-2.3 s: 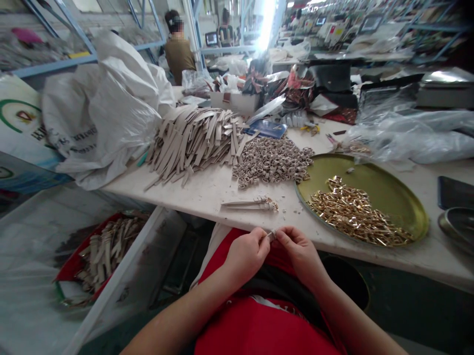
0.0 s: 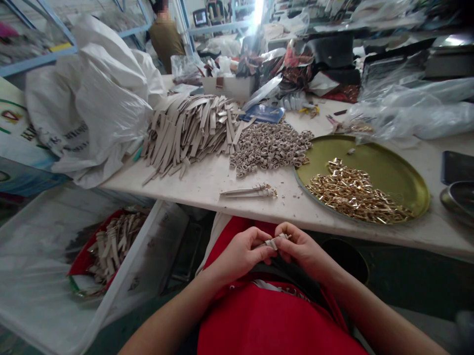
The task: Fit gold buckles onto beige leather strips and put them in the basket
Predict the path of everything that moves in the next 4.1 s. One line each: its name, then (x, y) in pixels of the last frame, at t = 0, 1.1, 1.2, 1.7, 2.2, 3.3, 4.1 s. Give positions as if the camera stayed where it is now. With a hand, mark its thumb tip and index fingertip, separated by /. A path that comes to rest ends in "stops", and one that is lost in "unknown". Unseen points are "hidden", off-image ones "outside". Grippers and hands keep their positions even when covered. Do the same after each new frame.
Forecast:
beige leather strip with gold buckle: (271, 243) (266, 231) (266, 231) (269, 243) (271, 249) (245, 192) (240, 191)
beige leather strip: hidden hidden hidden hidden hidden (202, 141) (256, 215)
left hand: (277, 249)/(272, 245) (267, 233)/(263, 246) (269, 233)/(263, 249) (272, 247)/(267, 261) (272, 253)/(269, 265) (208, 153)/(211, 153) (250, 225)/(245, 229)
right hand: (274, 237)/(278, 239) (270, 231)/(270, 233) (270, 230)/(270, 232) (277, 241)/(274, 242) (279, 249)/(271, 243) (256, 193)/(257, 183) (249, 194)/(250, 206)

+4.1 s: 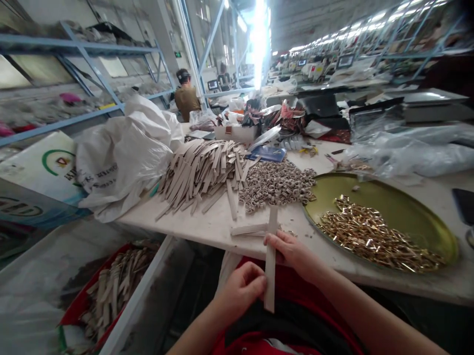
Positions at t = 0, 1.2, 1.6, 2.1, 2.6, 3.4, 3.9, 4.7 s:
beige leather strip: (271, 258) (265, 222) (273, 240) (277, 251) (278, 253) (281, 244) (282, 239) (285, 238)
small beige leather loop: hidden (277, 221) (283, 240) (286, 249) (281, 252) hidden hidden hidden
gold buckle: hidden hidden hidden hidden hidden hidden (326, 217) (299, 245)
left hand: (266, 271)/(261, 274) (264, 225)/(265, 231) (271, 246)/(273, 258) (273, 254)/(273, 268) (279, 254)/(280, 268) unknown
right hand: (263, 236)/(264, 247) (280, 218)/(275, 214) (285, 238)/(280, 235) (287, 241)/(277, 242) (283, 247)/(275, 247) (297, 240)/(290, 241) (327, 223)/(331, 225) (301, 240)/(301, 250)

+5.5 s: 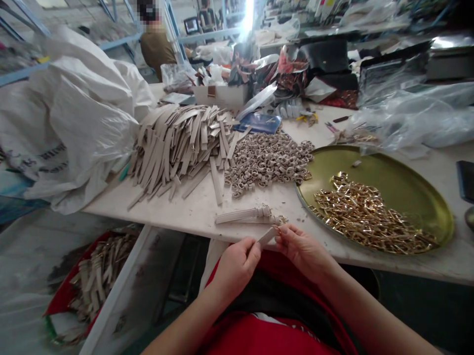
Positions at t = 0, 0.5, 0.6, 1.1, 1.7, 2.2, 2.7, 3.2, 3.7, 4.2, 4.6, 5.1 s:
beige leather strip: (264, 239) (269, 233) (269, 236) (276, 253) (286, 271) (258, 232) (256, 222) (263, 235) (266, 262) (263, 253) (262, 247) (262, 266)
gold buckle: (277, 230) (261, 240) (261, 243) (264, 260) (271, 277) (249, 237) (247, 228) (249, 244) (250, 251) (250, 256) (252, 247) (281, 253)
small beige leather loop: hidden hidden hidden hidden hidden hidden (272, 192) (273, 230) (271, 260) (266, 252) (267, 250) (268, 267)
left hand: (260, 243)/(259, 257) (267, 243)/(266, 248) (268, 244)/(267, 250) (271, 260)/(271, 269) (278, 285)/(272, 290) (259, 239)/(261, 245) (254, 227)/(255, 233) (261, 241)/(260, 247) (264, 268)/(264, 281) (259, 255)/(254, 256) (260, 247)/(253, 250) (271, 273)/(267, 266)
right hand: (281, 229)/(280, 232) (271, 233)/(269, 239) (273, 233)/(270, 241) (273, 260)/(277, 260) (277, 280)/(283, 282) (275, 198)/(273, 200) (270, 193)/(271, 193) (270, 229)/(277, 237) (273, 261)/(271, 254) (267, 249)/(271, 254) (268, 242)/(265, 245) (269, 257)/(273, 259)

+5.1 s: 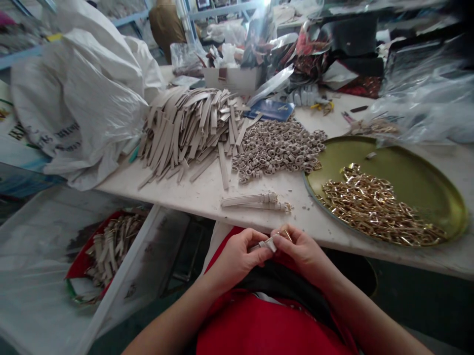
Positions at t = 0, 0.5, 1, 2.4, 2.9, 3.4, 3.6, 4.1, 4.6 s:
bundle of buckled beige straps: (254, 201) (254, 201) (254, 201) (242, 195) (119, 232) hidden hidden hidden hidden
beige leather strip: (265, 245) (273, 278) (269, 273) (239, 193) hidden hidden hidden hidden hidden
gold buckle: (284, 234) (286, 250) (289, 268) hidden hidden hidden hidden hidden hidden
small beige leather loop: (271, 246) (279, 281) (272, 274) hidden hidden hidden hidden hidden hidden
beige leather strip: (224, 168) (224, 168) (224, 168) (224, 168) (224, 168) (224, 168) (224, 168) (220, 192) (234, 240)
left hand: (274, 250)/(270, 245) (284, 288)/(279, 266) (275, 282)/(267, 298) (219, 203)/(226, 198) (122, 236)/(127, 226) (148, 193)/(150, 197) (210, 164)/(209, 164) (227, 171)/(230, 175) (248, 216)/(252, 211)
right hand: (273, 236)/(276, 240) (281, 270)/(282, 270) (277, 271)/(277, 273) unknown

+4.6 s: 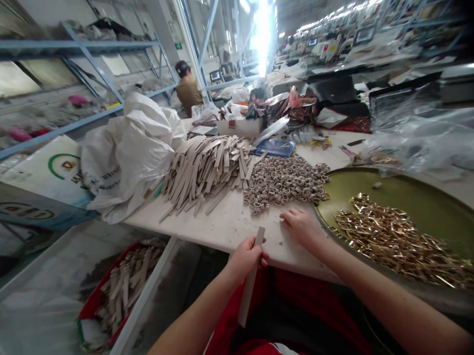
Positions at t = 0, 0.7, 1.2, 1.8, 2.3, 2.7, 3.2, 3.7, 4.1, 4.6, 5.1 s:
beige leather strip: (252, 276) (269, 273) (285, 248) (302, 262) (291, 245) (290, 238) (291, 251) (281, 259) (282, 256) (279, 257) (281, 263)
small beige leather loop: (282, 219) (283, 237) (289, 241) hidden hidden hidden hidden hidden hidden hidden hidden
gold buckle: hidden hidden hidden hidden (339, 215) (332, 210) (294, 259) (293, 248) (297, 243) (304, 245) (300, 252)
left hand: (263, 250)/(267, 244) (278, 244)/(283, 245) (283, 249)/(284, 261) (294, 265)/(298, 263) (289, 249)/(288, 264) (288, 240)/(291, 253) (291, 259)/(291, 260) (278, 267)/(280, 280) (281, 265)/(282, 277) (279, 265)/(280, 277) (281, 274)/(281, 287)
right hand: (285, 220)/(280, 220) (281, 238)/(282, 239) (289, 243)/(289, 241) (299, 266)/(296, 267) (342, 219)/(342, 223) (330, 218)/(335, 221) (289, 265)/(285, 256) (295, 252)/(295, 239) (301, 250)/(301, 233) (303, 249)/(304, 235) (300, 255)/(301, 244)

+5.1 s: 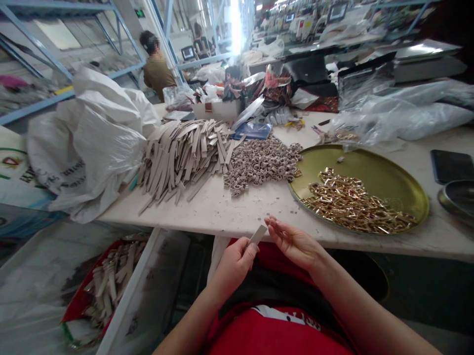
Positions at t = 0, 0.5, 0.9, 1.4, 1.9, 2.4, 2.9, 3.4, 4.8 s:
beige leather strip: (257, 236) (266, 229) (263, 225) (264, 227) (266, 237) (266, 243) (263, 237) (266, 240) (253, 209)
gold buckle: (273, 224) (261, 233) (259, 232) (257, 232) (261, 244) (260, 248) (254, 243) (256, 248) (242, 218)
left hand: (255, 244)/(257, 255) (265, 241)/(265, 250) (259, 234)/(258, 245) (258, 234)/(258, 244) (262, 245)/(260, 253) (267, 250)/(263, 259) (266, 244)/(262, 251) (267, 247)/(262, 255) (250, 211)/(252, 220)
right hand: (273, 226)/(274, 217) (262, 228)/(258, 224) (261, 228)/(260, 228) (259, 235)/(260, 231) (266, 246)/(261, 236) (266, 249)/(257, 240) (263, 243)/(259, 241) (264, 239)/(268, 246) (259, 201)/(262, 207)

